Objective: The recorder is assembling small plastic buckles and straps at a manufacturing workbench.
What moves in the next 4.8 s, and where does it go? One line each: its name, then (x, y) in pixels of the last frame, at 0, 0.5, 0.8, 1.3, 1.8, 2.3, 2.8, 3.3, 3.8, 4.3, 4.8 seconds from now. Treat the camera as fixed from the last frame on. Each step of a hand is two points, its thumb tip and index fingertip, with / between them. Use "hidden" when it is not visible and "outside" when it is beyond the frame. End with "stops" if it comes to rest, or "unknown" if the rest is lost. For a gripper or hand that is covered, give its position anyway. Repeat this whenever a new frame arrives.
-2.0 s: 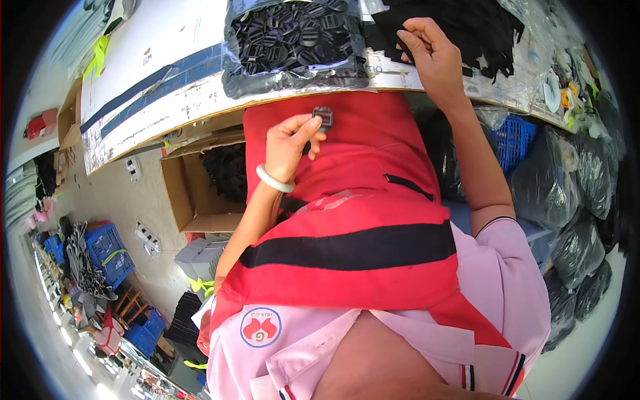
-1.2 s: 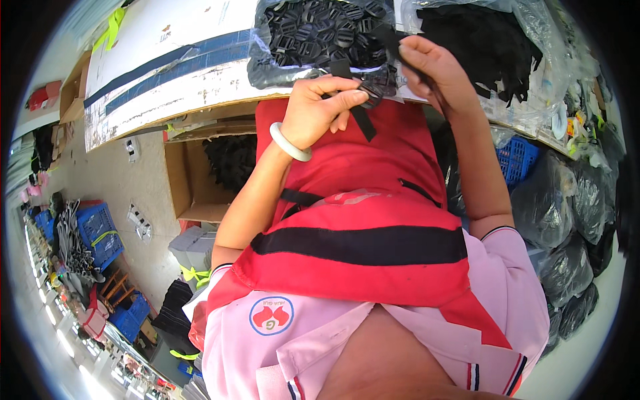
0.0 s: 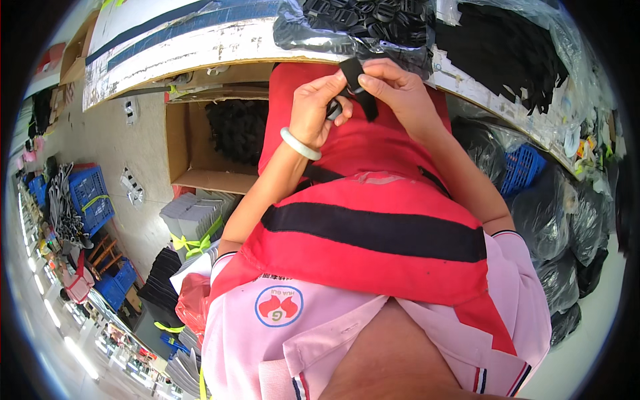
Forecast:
black plastic buckle: (350, 80) (349, 76) (349, 83) (351, 108) (349, 110) hidden hidden hidden hidden hidden hidden
short black webbing strap: (360, 88) (362, 95) (356, 102) (348, 125) (349, 125) hidden hidden hidden hidden hidden hidden
short black webbing strap: hidden (322, 73) (313, 75) (321, 94) (310, 101) (331, 126) (353, 77) (351, 115) (347, 121) (347, 126) (343, 114)
black plastic buckle: (333, 110) hidden hidden hidden hidden (316, 144) (306, 113) (322, 100) (326, 101) stops
left hand: (342, 77)/(353, 78) (343, 81)/(346, 75) (343, 95)/(341, 81) (345, 116)/(348, 106) (339, 119)/(340, 108) (318, 119)/(328, 112) (297, 103)/(312, 90) (326, 112)/(332, 101) (331, 112)/(336, 102) (324, 109)/(329, 101) (323, 101)/(325, 96)
right hand: (366, 77)/(360, 75) (367, 98)/(376, 109) (360, 88)/(363, 100) (362, 105)/(361, 113) (359, 97)/(362, 94) (303, 79)/(297, 65) (355, 72)/(347, 75) (345, 101)/(343, 110) (340, 98)/(338, 113) (339, 96)/(336, 100) (344, 104)/(347, 110)

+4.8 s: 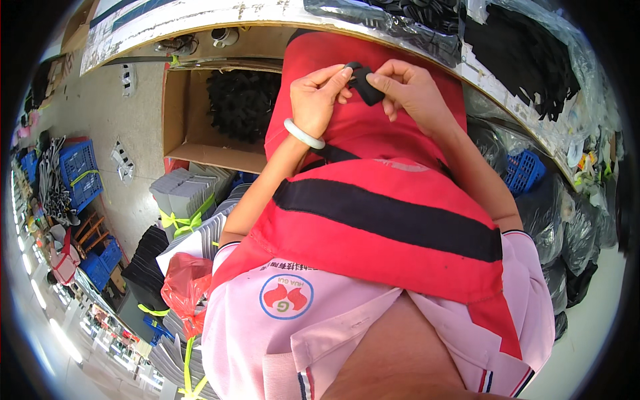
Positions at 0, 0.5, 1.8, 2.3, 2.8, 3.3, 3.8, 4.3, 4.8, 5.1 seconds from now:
handful of black plastic buckles: hidden hidden hidden hidden outside outside (398, 74) (381, 90) (363, 100) (375, 112)
left hand: (347, 73)/(349, 69) (352, 85)/(354, 75) outside outside outside outside (411, 64)/(412, 69) (400, 86)/(403, 76) (367, 69)/(384, 83) (391, 92)/(398, 88)
right hand: (372, 77)/(373, 85) (373, 70)/(367, 78) (555, 362)/(528, 383) (555, 360)/(532, 381) (548, 376)/(521, 397) (561, 225)/(563, 229) (418, 54)/(411, 58) (406, 91)/(401, 86) stops

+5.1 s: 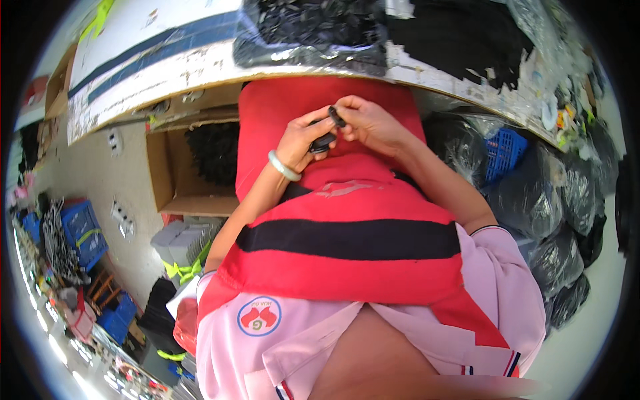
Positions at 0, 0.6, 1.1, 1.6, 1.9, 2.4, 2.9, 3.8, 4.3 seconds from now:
handful of black plastic buckles: (321, 141) (320, 138) (314, 134) (315, 136) (313, 123) (311, 118) (308, 127) (296, 121) (300, 135)
black plastic buckle: (336, 116) (334, 118) (325, 107) (335, 112) (332, 96) (328, 98) (322, 99) (318, 101) (320, 113)
short black webbing strap: hidden hidden hidden (423, 65) (370, 133) (361, 123) (339, 119) (324, 112) (320, 120)
left hand: (330, 119)/(338, 112) (329, 118)/(333, 124) (315, 108)/(323, 115) (329, 114)/(331, 117) (332, 104)/(332, 104) (325, 113)/(321, 104) (315, 102)/(322, 105) (313, 111)/(310, 100) (307, 126)/(316, 113)
right hand: (341, 109)/(336, 109) (420, 58)/(426, 51) (423, 65)/(426, 58) (425, 74)/(431, 72) (354, 107)/(355, 115) (339, 101)/(335, 102) (334, 102)/(331, 92) (327, 106)/(329, 106) (329, 101)/(325, 103)

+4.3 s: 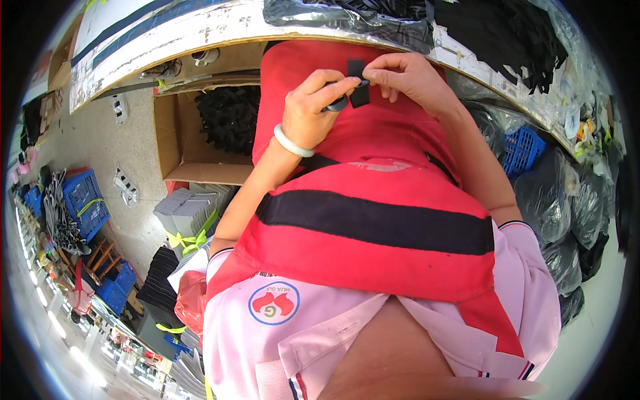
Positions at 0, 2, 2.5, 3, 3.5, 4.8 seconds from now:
handful of black plastic buckles: (336, 103) (326, 110) (337, 125) (344, 106) (337, 91) (341, 108)
black plastic buckle: hidden (341, 93) (357, 125) (363, 80) (363, 74) (355, 79)
short black webbing strap: hidden hidden (439, 55) (492, 45) (399, 116) (372, 94)
left hand: (343, 95)/(357, 82) (340, 91)/(346, 92) (357, 134)/(359, 132) (364, 89)/(365, 93) (362, 87)/(364, 83) (348, 81)/(357, 80)
right hand: (371, 70)/(365, 72) (467, 53)/(466, 44) (446, 65)/(448, 53) (491, 38)/(492, 30) (379, 82)/(378, 90) (364, 78)/(359, 71)

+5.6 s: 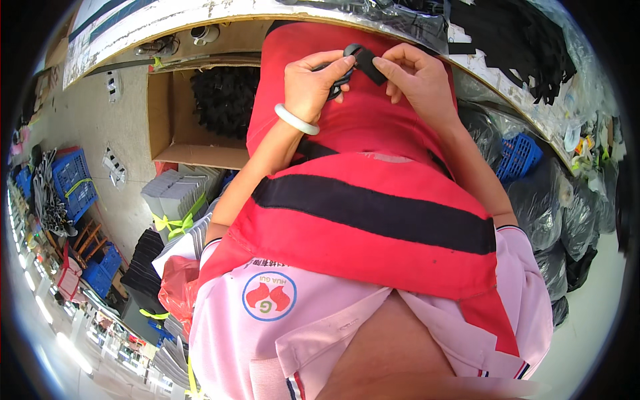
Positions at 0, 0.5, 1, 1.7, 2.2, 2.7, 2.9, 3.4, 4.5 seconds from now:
handful of black plastic buckles: (336, 85) (325, 85) (321, 92) (335, 108) (198, 124) (311, 105) (331, 99) (325, 105) (338, 86)
black plastic buckle: (353, 53) (363, 66) (362, 78) (371, 101) hidden hidden hidden hidden hidden
short black webbing strap: (369, 66) (368, 84) (360, 87) (367, 89) hidden hidden hidden hidden hidden
black plastic buckle: hidden hidden hidden hidden hidden hidden hidden (360, 106) (372, 65)
short black webbing strap: (462, 48) (462, 48) (462, 48) (462, 48) (462, 48) (462, 48) (462, 48) (462, 48) (402, 119)
left hand: (351, 59)/(352, 56) (351, 77)/(355, 64) (349, 85)/(350, 72) (354, 109)/(365, 98) (224, 114)/(220, 96) (335, 104)/(332, 70) (352, 113)/(348, 67) (350, 105)/(355, 99) (364, 76)/(367, 71)
right hand: (381, 63)/(381, 67) (379, 61)/(373, 67) (370, 92)/(372, 100) (376, 77)/(373, 77) (339, 92)/(335, 84) (344, 96)/(342, 94) (341, 99)/(344, 96) (365, 103)/(369, 102) (385, 82)/(379, 96)

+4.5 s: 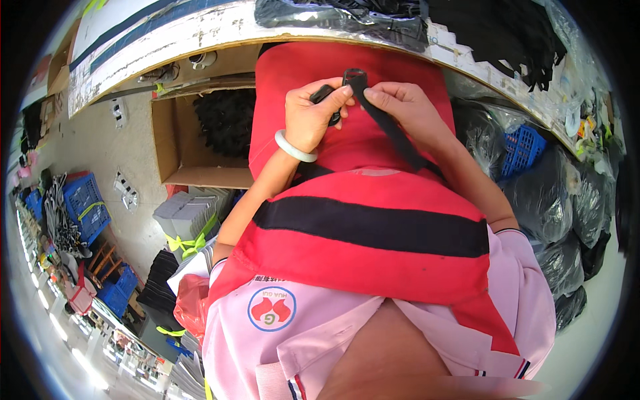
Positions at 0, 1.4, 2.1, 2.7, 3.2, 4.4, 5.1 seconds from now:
handful of black plastic buckles: (325, 103) (319, 113) (334, 113) (322, 107) (313, 104) (284, 143) (303, 132)
black plastic buckle: (355, 78) (349, 80) (347, 79) (343, 80) (344, 83) (323, 126) hidden
short black webbing strap: (390, 128) (377, 113) (364, 103) (353, 100) (347, 98) (317, 107) hidden
left hand: (348, 90)/(352, 84) (318, 79)/(338, 88) (336, 83)/(350, 79) (340, 86)/(339, 78) (340, 92)/(340, 82) (312, 130)/(316, 121) (283, 94)/(323, 103)
right hand: (369, 93)/(366, 107) (360, 77)/(351, 76) (357, 85)/(352, 80) (357, 93)/(363, 98) (357, 82)/(357, 89) (323, 95)/(326, 94) (318, 120)/(315, 116)

